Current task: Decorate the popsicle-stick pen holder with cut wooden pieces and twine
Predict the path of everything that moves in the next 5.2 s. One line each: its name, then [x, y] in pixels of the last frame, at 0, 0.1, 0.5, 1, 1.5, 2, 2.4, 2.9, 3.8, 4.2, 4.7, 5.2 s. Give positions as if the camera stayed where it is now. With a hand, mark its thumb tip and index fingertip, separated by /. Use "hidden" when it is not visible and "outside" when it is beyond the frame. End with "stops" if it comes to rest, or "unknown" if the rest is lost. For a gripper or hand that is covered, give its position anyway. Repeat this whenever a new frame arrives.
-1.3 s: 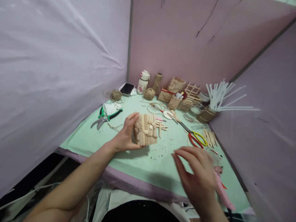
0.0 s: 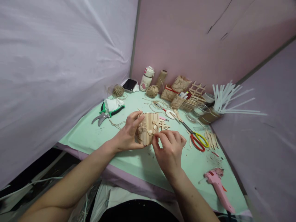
popsicle-stick pen holder: [148, 128] [147, 128] [147, 127] [147, 129] [147, 129] [148, 130] [148, 129] [141, 123] [145, 133] [145, 132] [146, 131] [168, 117]
left hand: [146, 142]/[146, 116] [146, 143]/[146, 116] [147, 144]/[143, 113] [145, 147]/[143, 112] [146, 148]/[142, 112] [146, 149]/[143, 113] [145, 147]/[141, 112] [139, 139]/[134, 110] [140, 149]/[142, 121] [141, 148]/[141, 120] [141, 147]/[138, 116] [152, 145]/[152, 97]
right hand: [156, 135]/[155, 136] [156, 135]/[154, 136] [156, 138]/[154, 132] [157, 139]/[155, 134] [155, 142]/[153, 137] [154, 144]/[153, 136] [157, 145]/[162, 128] [209, 178]/[205, 173] [149, 156]/[150, 139] [148, 155]/[150, 140] [157, 149]/[166, 126] [174, 136]/[165, 112]

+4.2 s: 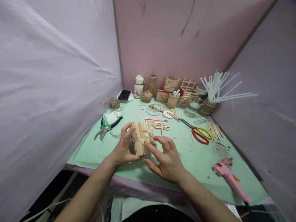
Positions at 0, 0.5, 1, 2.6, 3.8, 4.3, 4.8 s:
popsicle-stick pen holder: [142, 138] [142, 137] [158, 120] [131, 104] [137, 101] [136, 105] [138, 102]
left hand: [142, 154]/[135, 128] [142, 153]/[131, 125] [150, 149]/[137, 107] [118, 110]/[133, 104] [145, 109]/[126, 98] [139, 113]/[125, 103] [117, 105]/[115, 104]
right hand: [148, 159]/[146, 145] [154, 152]/[160, 128] [165, 136]/[156, 115] unknown

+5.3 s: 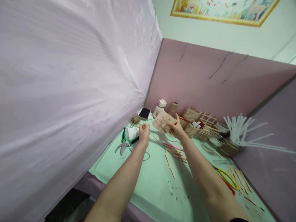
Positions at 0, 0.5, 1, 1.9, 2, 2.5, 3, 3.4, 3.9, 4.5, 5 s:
popsicle-stick pen holder: [164, 122] [172, 131] [171, 132] [183, 131] [186, 131] [184, 132] [180, 136] [173, 130] [163, 125] [159, 122] [172, 131]
left hand: [149, 125]/[146, 124] [165, 129]/[163, 125] [168, 134]/[162, 123] [182, 148]/[167, 123] [183, 150]/[170, 124] [176, 137]/[172, 129] [178, 142]/[181, 134] [164, 131]/[175, 131] [154, 125]/[170, 129] [149, 124]/[164, 126] [163, 130]/[173, 130]
right hand: [168, 122]/[175, 113] [179, 133]/[178, 118] [177, 131]/[180, 118] [188, 142]/[182, 130] [192, 142]/[184, 132] [192, 144]/[181, 134] [186, 147]/[176, 136] [181, 143]/[180, 132] [186, 149]/[187, 152] [180, 152]/[177, 161] [181, 150]/[180, 141]

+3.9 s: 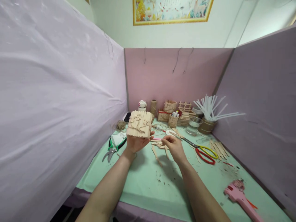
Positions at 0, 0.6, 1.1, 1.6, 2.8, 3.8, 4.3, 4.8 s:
popsicle-stick pen holder: [140, 124] [136, 122] [147, 127] [157, 127] [147, 141] [141, 136] [146, 141] [141, 137]
red and yellow scissors: [198, 149] [198, 149] [198, 149] [198, 149] [198, 149] [218, 150] [202, 150] [205, 152]
left hand: [131, 126]/[148, 126] [127, 127]/[142, 124] [137, 128]/[149, 125] [147, 130]/[149, 126] [150, 153]/[139, 130] [146, 146]/[134, 130] [149, 148]/[142, 137] [144, 148]/[133, 130]
right hand: [160, 138]/[163, 141] [154, 143]/[154, 152] [156, 141]/[157, 133] [160, 138]/[163, 130] [219, 161]/[217, 161] [223, 159]/[227, 162] [198, 160]/[200, 156] [197, 158]/[199, 157]

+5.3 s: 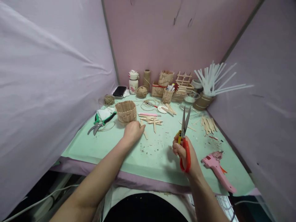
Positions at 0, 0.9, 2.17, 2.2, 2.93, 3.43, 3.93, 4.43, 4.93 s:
red and yellow scissors: [183, 138] [167, 133] [160, 164] [160, 164] [153, 162] [157, 161] [160, 162] [163, 163] [164, 162]
wooden popsicle stick: [145, 134] [153, 151] [149, 153] [149, 153] [146, 158] [152, 158] [154, 159] [157, 160] [157, 162]
left hand: [144, 126]/[140, 130] [155, 139]/[155, 144] [152, 145]/[150, 146] [152, 145]/[150, 146] [147, 147]/[146, 148] [153, 148]/[150, 148] [155, 150]/[152, 150] [158, 150]/[155, 150] [159, 154]/[156, 153]
right hand: [174, 142]/[175, 139] [156, 136]/[162, 136] [157, 172]/[163, 175] [157, 171]/[162, 174] [148, 166]/[156, 173] [153, 161]/[159, 174] unknown

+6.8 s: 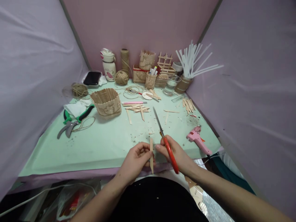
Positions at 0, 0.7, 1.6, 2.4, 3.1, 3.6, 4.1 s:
red and yellow scissors: [164, 138] [162, 160] [166, 160] [165, 157] [177, 109] [170, 111] [169, 112]
wooden popsicle stick: [152, 155] [150, 156] [153, 158] [155, 158] [134, 141] [122, 132] [122, 132]
left hand: [157, 151]/[154, 151] [152, 148]/[149, 145] [159, 149]/[154, 147] [161, 150]/[156, 149] [138, 123]/[140, 120] [158, 124]/[159, 126] [156, 122]/[158, 122]
right hand: [154, 147]/[163, 148] [155, 172]/[163, 167] [157, 164]/[167, 169] [156, 161]/[164, 168] [181, 114]/[182, 114] [174, 113]/[175, 113] [169, 111]/[172, 107]

